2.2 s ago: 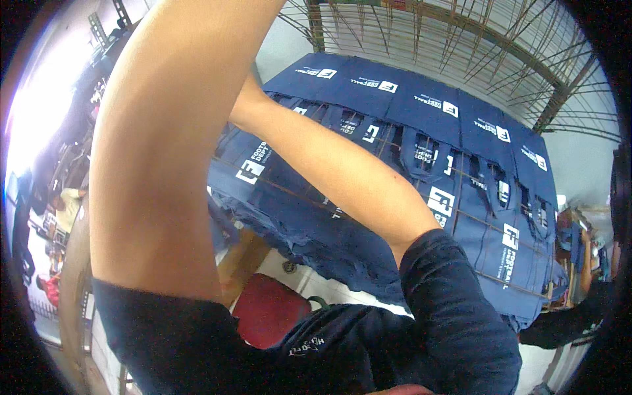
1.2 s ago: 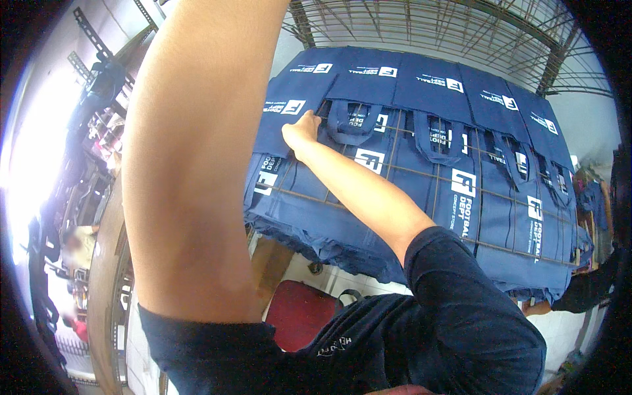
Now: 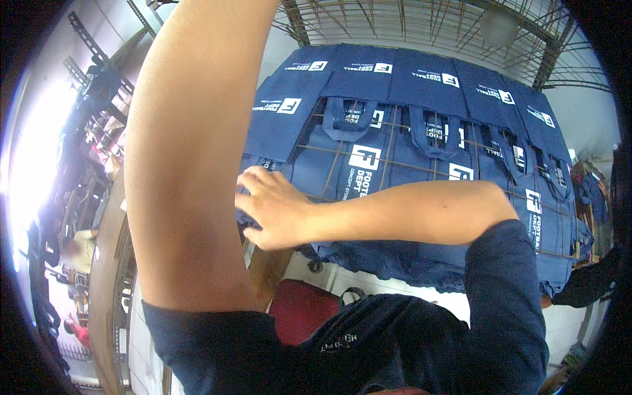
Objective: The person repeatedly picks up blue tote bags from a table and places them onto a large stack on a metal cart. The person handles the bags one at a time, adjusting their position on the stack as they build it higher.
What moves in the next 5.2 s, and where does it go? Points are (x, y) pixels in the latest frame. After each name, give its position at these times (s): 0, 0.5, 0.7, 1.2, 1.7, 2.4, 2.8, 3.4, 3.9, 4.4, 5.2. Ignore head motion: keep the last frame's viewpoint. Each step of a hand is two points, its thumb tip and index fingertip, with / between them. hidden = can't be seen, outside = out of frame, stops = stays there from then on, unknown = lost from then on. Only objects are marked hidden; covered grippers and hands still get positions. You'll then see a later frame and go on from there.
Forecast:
blue printed tote bag: hidden hidden hidden hidden hidden hidden hidden hidden hidden (586, 192) (557, 202)
hinged wire rack shelf: (425, 24) (418, 17) (467, 14) (556, 30) (517, 10) (554, 32) (552, 28) (542, 25) (525, 18) outside hidden
right hand: (253, 228)/(236, 200) (452, 252)/(432, 234) (487, 251)/(481, 236) (523, 278)/(522, 270) (558, 270)/(558, 263) (559, 266)/(553, 264) (499, 299)/(503, 296) (493, 291)/(495, 287) (513, 270)/(513, 268) (567, 235)/(559, 234) (562, 221)/(565, 226)

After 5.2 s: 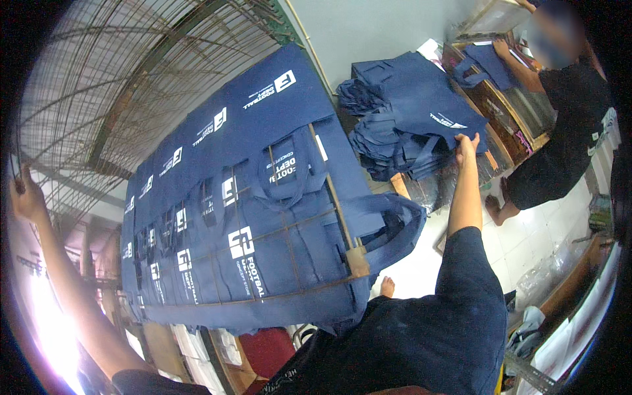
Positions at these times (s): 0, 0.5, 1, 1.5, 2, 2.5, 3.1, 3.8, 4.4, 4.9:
blue printed tote bag: (437, 117) (541, 108) outside (103, 294) (145, 250) (150, 240) (148, 240) (129, 269) (141, 252) (141, 247)
hinged wire rack shelf: hidden hidden (97, 165) (31, 179) (80, 207) (79, 212) (83, 211) (85, 229) (93, 260) (129, 203)
right hand: (456, 133)/(471, 131) (562, 96)/(564, 77) unknown

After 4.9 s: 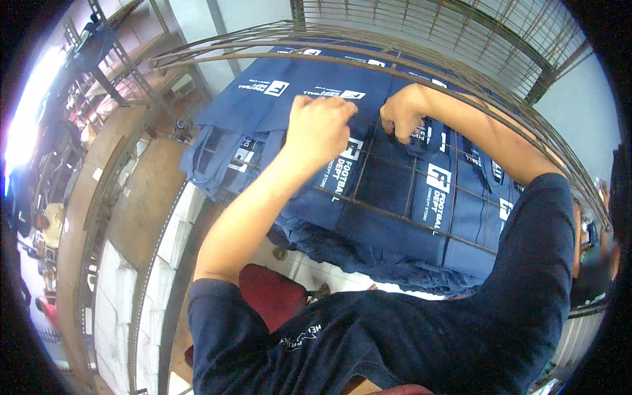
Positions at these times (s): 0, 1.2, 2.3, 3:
blue printed tote bag: (348, 105) (338, 102) (310, 111) (313, 100)
hinged wire rack shelf: (405, 64) (405, 83) (368, 49) (390, 22)
left hand: (343, 126)/(350, 110) (344, 128)/(345, 120) (358, 146)/(357, 143) (355, 145)/(352, 121)
right hand: (409, 140)/(396, 132) (367, 146)/(356, 132) (322, 114)/(266, 64) (284, 47)/(265, 45)

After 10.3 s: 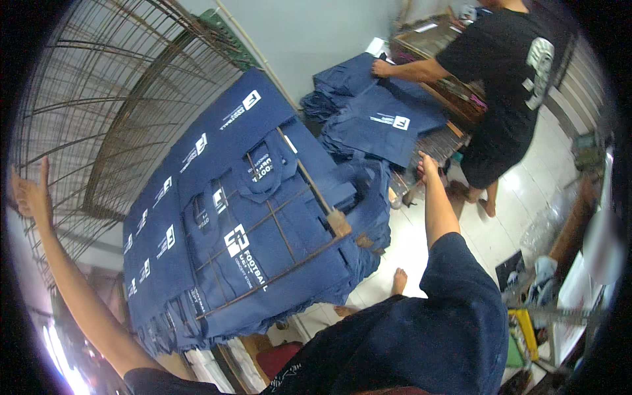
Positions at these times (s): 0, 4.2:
blue printed tote bag: (383, 126) (204, 219)
right hand: (421, 150)/(423, 155) (200, 280)/(187, 275)

